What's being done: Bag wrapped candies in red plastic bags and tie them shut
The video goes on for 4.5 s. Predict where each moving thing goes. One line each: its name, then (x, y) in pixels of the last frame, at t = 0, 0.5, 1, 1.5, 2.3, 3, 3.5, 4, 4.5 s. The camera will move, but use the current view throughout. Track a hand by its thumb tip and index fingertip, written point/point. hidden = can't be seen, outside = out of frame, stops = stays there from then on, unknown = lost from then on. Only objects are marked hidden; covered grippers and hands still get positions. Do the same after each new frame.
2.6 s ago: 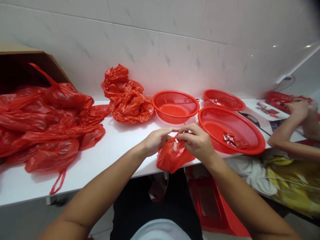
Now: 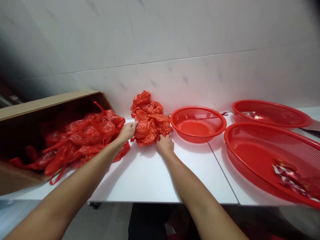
empty red plastic bag: (142, 130) (153, 135) (147, 129) (170, 152) (170, 174) (184, 184) (178, 186) (190, 174) (178, 181)
left hand: (140, 121)/(136, 130) (150, 122)/(150, 126) (132, 107)/(132, 109) (152, 164)/(144, 155) (152, 177)/(154, 165) (172, 171)/(177, 173) (179, 167)/(178, 173) (175, 181)/(176, 183) (168, 157)/(174, 161)
right hand: (159, 141)/(160, 138) (157, 135)/(164, 125) (157, 136)/(160, 136) unknown

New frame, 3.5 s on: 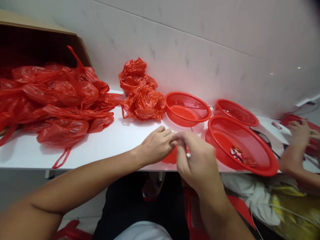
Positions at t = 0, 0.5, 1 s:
empty red plastic bag: (171, 156) (177, 150) (169, 153)
left hand: (171, 142)/(169, 147) (163, 155)/(164, 157) (168, 130)/(172, 134)
right hand: (183, 150)/(175, 147) (183, 149)/(187, 142) (176, 144)/(179, 142)

